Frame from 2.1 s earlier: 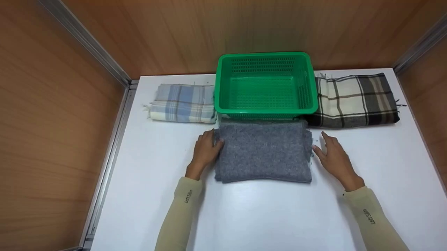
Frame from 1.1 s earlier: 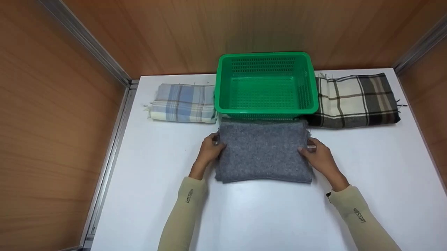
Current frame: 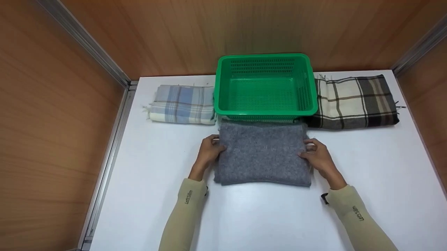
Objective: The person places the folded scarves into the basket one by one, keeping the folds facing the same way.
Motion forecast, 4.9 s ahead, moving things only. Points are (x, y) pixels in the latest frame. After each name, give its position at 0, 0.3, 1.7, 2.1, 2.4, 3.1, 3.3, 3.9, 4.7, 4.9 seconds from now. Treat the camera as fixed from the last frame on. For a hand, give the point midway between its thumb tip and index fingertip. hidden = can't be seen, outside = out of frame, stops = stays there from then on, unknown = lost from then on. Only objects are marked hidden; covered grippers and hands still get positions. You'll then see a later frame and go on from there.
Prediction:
folded gray scarf: (263, 153) (263, 153) (265, 153) (268, 151) (270, 148) (274, 143) (275, 139) (276, 128) (273, 113) (273, 112)
left hand: (220, 141) (220, 141) (220, 141) (220, 139) (220, 136) (220, 129) (220, 126) (220, 116) (221, 102) (221, 102)
right hand: (298, 147) (298, 147) (304, 145) (309, 141) (313, 138) (320, 131) (321, 127) (321, 115) (317, 100) (316, 100)

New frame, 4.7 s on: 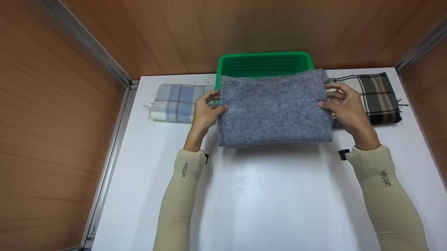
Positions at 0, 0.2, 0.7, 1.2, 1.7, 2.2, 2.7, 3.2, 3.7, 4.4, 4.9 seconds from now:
folded gray scarf: (274, 109) (274, 110) (274, 111) (274, 111) (274, 113) (275, 107) (274, 107) (273, 104) (274, 99) (271, 118) (270, 117)
left hand: (221, 99) (221, 99) (221, 99) (221, 100) (221, 100) (223, 94) (223, 95) (222, 96) (221, 94) (226, 107) (236, 118)
right hand: (318, 96) (317, 96) (317, 96) (317, 96) (317, 97) (319, 92) (317, 93) (318, 92) (318, 90) (311, 102) (315, 107)

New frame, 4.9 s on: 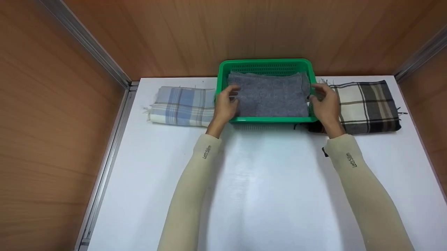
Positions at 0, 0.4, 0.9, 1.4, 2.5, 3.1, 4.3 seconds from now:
left hand: (236, 93) (245, 99) (261, 111) (277, 130) (293, 137) (301, 133) (311, 134)
right hand: (309, 90) (329, 92) (356, 101) (365, 110) (382, 118) (387, 116) (385, 122)

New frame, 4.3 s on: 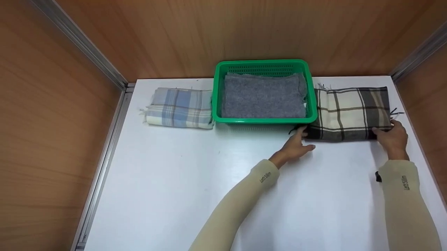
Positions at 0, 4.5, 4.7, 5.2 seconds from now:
brown and cream plaid scarf: (349, 114) (370, 142) (363, 137) (343, 128)
left hand: (308, 135) (316, 143) (310, 139) (289, 130)
right hand: (382, 123) (414, 142) (408, 139) (386, 129)

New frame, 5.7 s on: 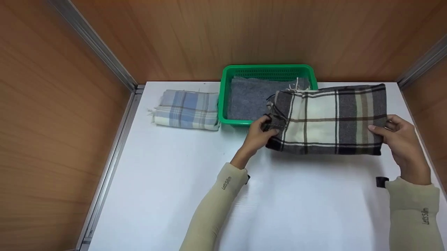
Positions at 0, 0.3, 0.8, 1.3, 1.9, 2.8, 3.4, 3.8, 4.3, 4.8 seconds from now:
brown and cream plaid scarf: (326, 121) (315, 117) (306, 113) (295, 108) (284, 98) (277, 94) (272, 97) stops
left hand: (274, 126) (264, 123) (254, 120) (244, 115) (235, 104) (231, 96) (243, 104) stops
right hand: (367, 124) (357, 120) (345, 116) (334, 110) (323, 98) (311, 92) (296, 103) stops

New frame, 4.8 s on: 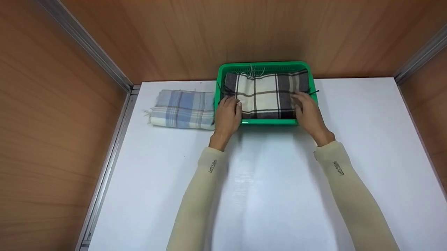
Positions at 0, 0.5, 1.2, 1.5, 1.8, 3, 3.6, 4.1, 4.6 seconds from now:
light blue plaid scarf: (183, 109) (183, 109) (183, 109) (183, 109) (183, 109) (185, 109) (185, 110) (186, 114) (190, 123)
left hand: (236, 102) (210, 102) (182, 112) (175, 115) (169, 117) (161, 119) (160, 120) (156, 121) (160, 125)
right hand: (290, 101) (281, 107) (253, 126) (242, 134) (232, 141) (211, 138) (208, 135) (211, 134) (212, 137)

